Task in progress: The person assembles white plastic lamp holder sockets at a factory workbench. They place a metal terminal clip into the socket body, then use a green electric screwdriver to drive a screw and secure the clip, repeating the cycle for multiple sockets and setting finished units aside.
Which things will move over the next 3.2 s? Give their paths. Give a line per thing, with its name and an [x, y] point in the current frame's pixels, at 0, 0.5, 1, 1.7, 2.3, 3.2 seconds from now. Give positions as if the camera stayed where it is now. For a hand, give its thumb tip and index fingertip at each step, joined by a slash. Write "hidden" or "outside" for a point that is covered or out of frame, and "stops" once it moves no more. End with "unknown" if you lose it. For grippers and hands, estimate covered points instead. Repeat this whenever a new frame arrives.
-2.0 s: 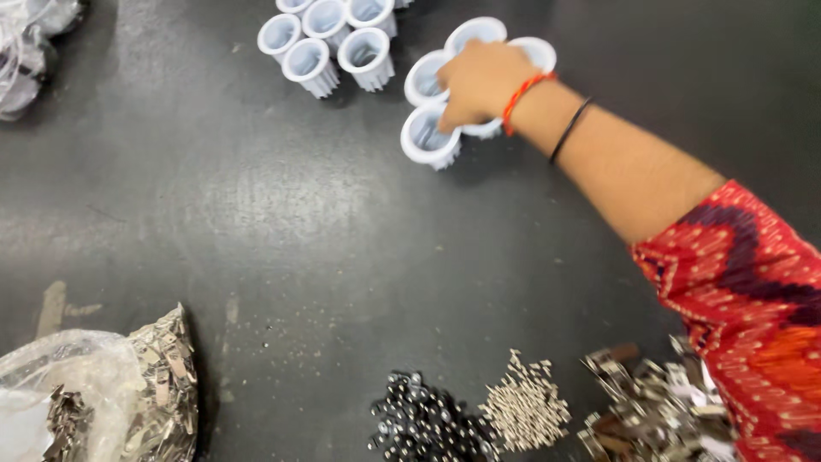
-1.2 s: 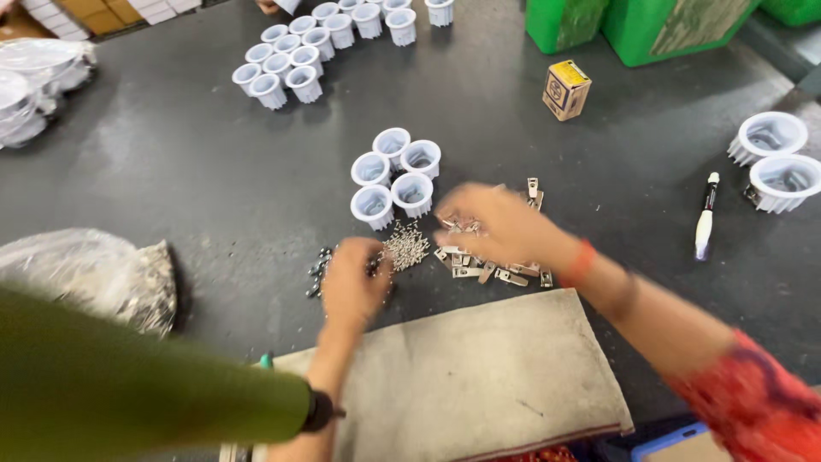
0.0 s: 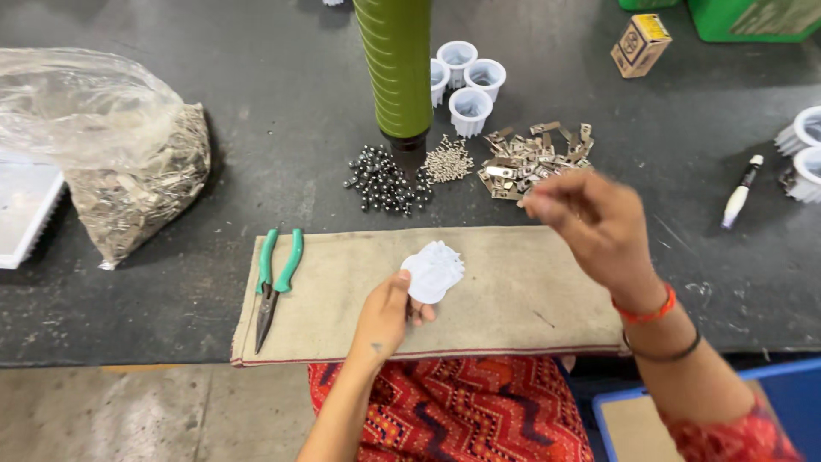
white plastic lamp socket: [432, 272] [416, 270] [451, 288] [434, 305] [443, 292] [440, 300]
green electric screwdriver: [398, 64] [424, 94] [582, 138] [494, 189] [520, 148] [459, 155]
left hand: [401, 273]/[421, 298] [424, 304]/[387, 243] [470, 307]/[438, 261] [452, 321]/[431, 275] [460, 314]/[431, 270] [454, 320]/[427, 260]
right hand: [542, 206]/[539, 195] [355, 125]/[371, 78] [473, 214]/[488, 189] [424, 255]/[433, 222] [429, 233]/[441, 215] [412, 236]/[423, 210]

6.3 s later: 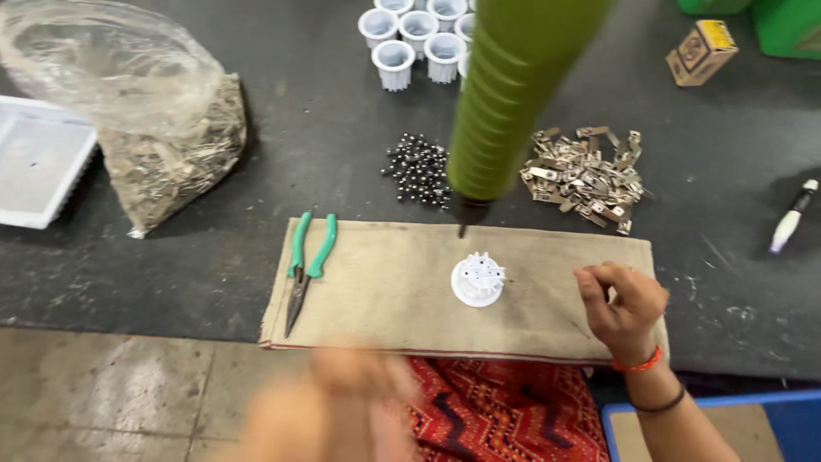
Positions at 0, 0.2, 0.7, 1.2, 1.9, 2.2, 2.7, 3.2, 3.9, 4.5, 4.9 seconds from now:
green electric screwdriver: [513, 90] [513, 90] [468, 91] [622, 102] [622, 115] [623, 116] [625, 117] [625, 115] [606, 138] [615, 144] [612, 144]
left hand: [377, 400]/[382, 379] [381, 199]/[378, 193] [400, 203]/[396, 194] [399, 203]/[397, 198] [400, 203]/[397, 197] [399, 202]/[397, 197] [400, 203]/[397, 197] [405, 201]/[402, 194] [481, 292]/[482, 280] [482, 285]/[482, 271] [481, 287]/[476, 277]
right hand: [585, 263]/[590, 269] [613, 224]/[607, 218] [445, 66]/[441, 55] [548, 132]/[563, 93] [540, 164]/[556, 119] [541, 164]/[556, 115] [545, 164]/[561, 125] [541, 173]/[556, 126] [520, 197]/[535, 156] [526, 205]/[542, 160] [522, 205]/[539, 170]

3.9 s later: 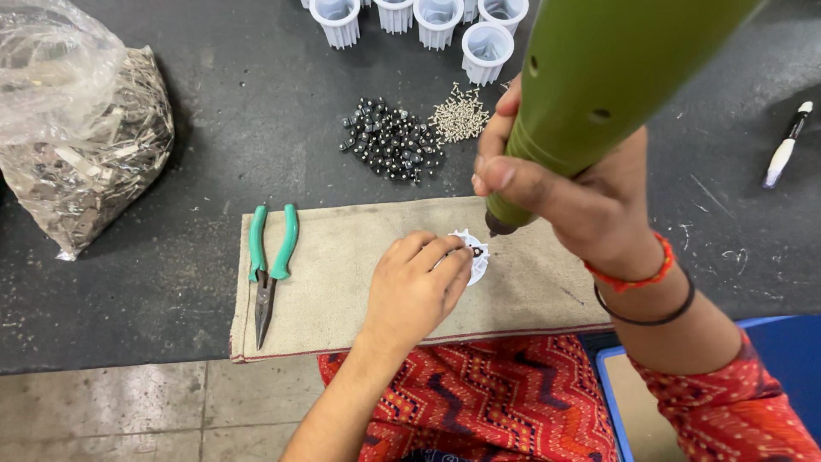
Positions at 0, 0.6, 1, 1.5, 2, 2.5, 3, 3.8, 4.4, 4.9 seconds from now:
green electric screwdriver: [597, 83] [607, 89] [604, 90] [600, 92] [599, 95] [602, 100] [615, 100] [610, 98] [600, 98] [632, 124]
right hand: [497, 167]/[511, 113] [506, 174]/[519, 117] [501, 175]/[517, 129] [497, 175]/[513, 127] [494, 183]/[509, 140] [500, 189]/[515, 147] [506, 189]/[524, 145] [502, 186]/[517, 144] [496, 189]/[511, 146] [510, 189]/[531, 154]

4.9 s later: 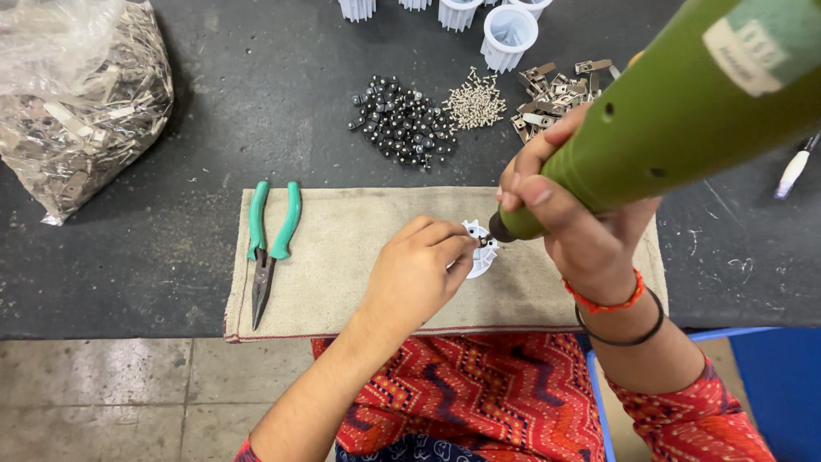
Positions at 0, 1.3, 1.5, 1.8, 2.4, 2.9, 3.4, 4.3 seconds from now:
white plastic lamp socket: [478, 250] [472, 260] [473, 259] [475, 266] [472, 253] [472, 253] [475, 254] [484, 290]
green electric screwdriver: [667, 122] [667, 147] [677, 127] [697, 122] [653, 162] [644, 165] [624, 155] [701, 79]
small black terminal insert: [484, 241] [479, 253] [482, 252] [480, 262] [477, 247] [477, 249] [477, 252] [477, 278]
left hand: [467, 257]/[471, 245] [467, 270]/[468, 232] [466, 287]/[465, 218] [498, 290]/[454, 232] [499, 271]/[458, 218] [498, 271]/[462, 222] [501, 272]/[463, 222] [515, 321]/[466, 260]
right hand: [530, 182]/[555, 147] [541, 199]/[575, 146] [556, 177]/[588, 130] [583, 160]/[617, 122] [557, 188]/[586, 153] [552, 187]/[582, 154] [526, 193]/[552, 159] [648, 100]/[672, 63]

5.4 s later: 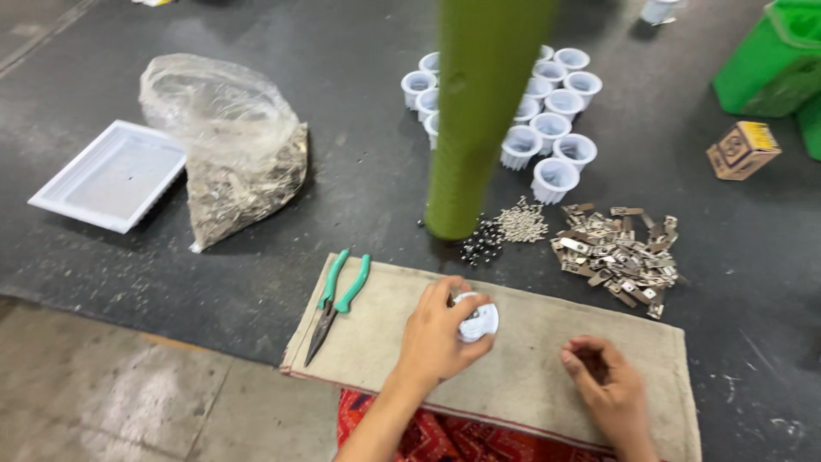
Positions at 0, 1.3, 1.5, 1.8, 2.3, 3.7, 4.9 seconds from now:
white plastic lamp socket: [476, 317] [470, 333] [473, 332] [482, 334] [489, 340] [486, 342] [491, 333]
metal terminal clip: hidden [563, 311] [543, 363] [543, 349] [523, 350] [490, 335] [495, 340]
left hand: [490, 338]/[482, 302] [462, 342]/[453, 331] [463, 342]/[458, 338] [482, 354]/[462, 312] [500, 368]/[482, 305] [504, 364]/[490, 317] [504, 353]/[494, 304]
right hand: [571, 358]/[574, 347] [571, 317]/[564, 305] [561, 353]/[545, 344] [549, 353]/[555, 341] [524, 366]/[532, 343] [497, 354]/[506, 344] [514, 352]/[507, 337]

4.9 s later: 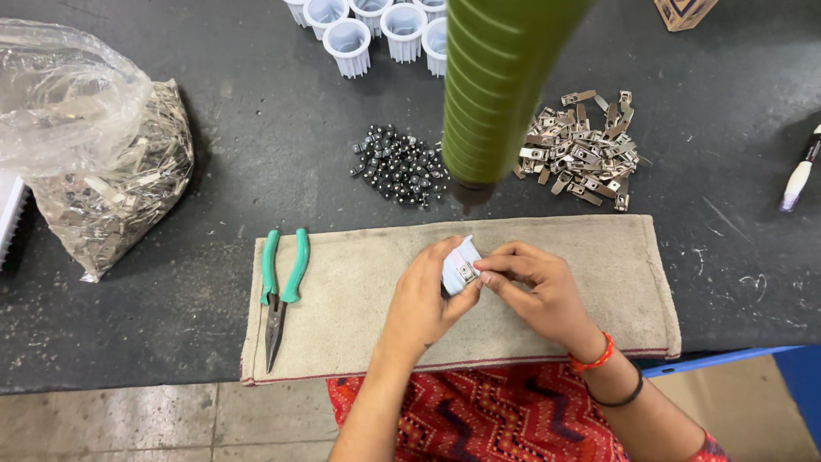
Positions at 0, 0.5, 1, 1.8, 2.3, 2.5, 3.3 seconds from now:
right hand: [488, 278]/[478, 265] [485, 283]/[475, 269] [485, 281]/[476, 267] [484, 280]/[475, 267] [487, 288]/[478, 270] [485, 286]/[477, 271] [499, 175]/[496, 166]

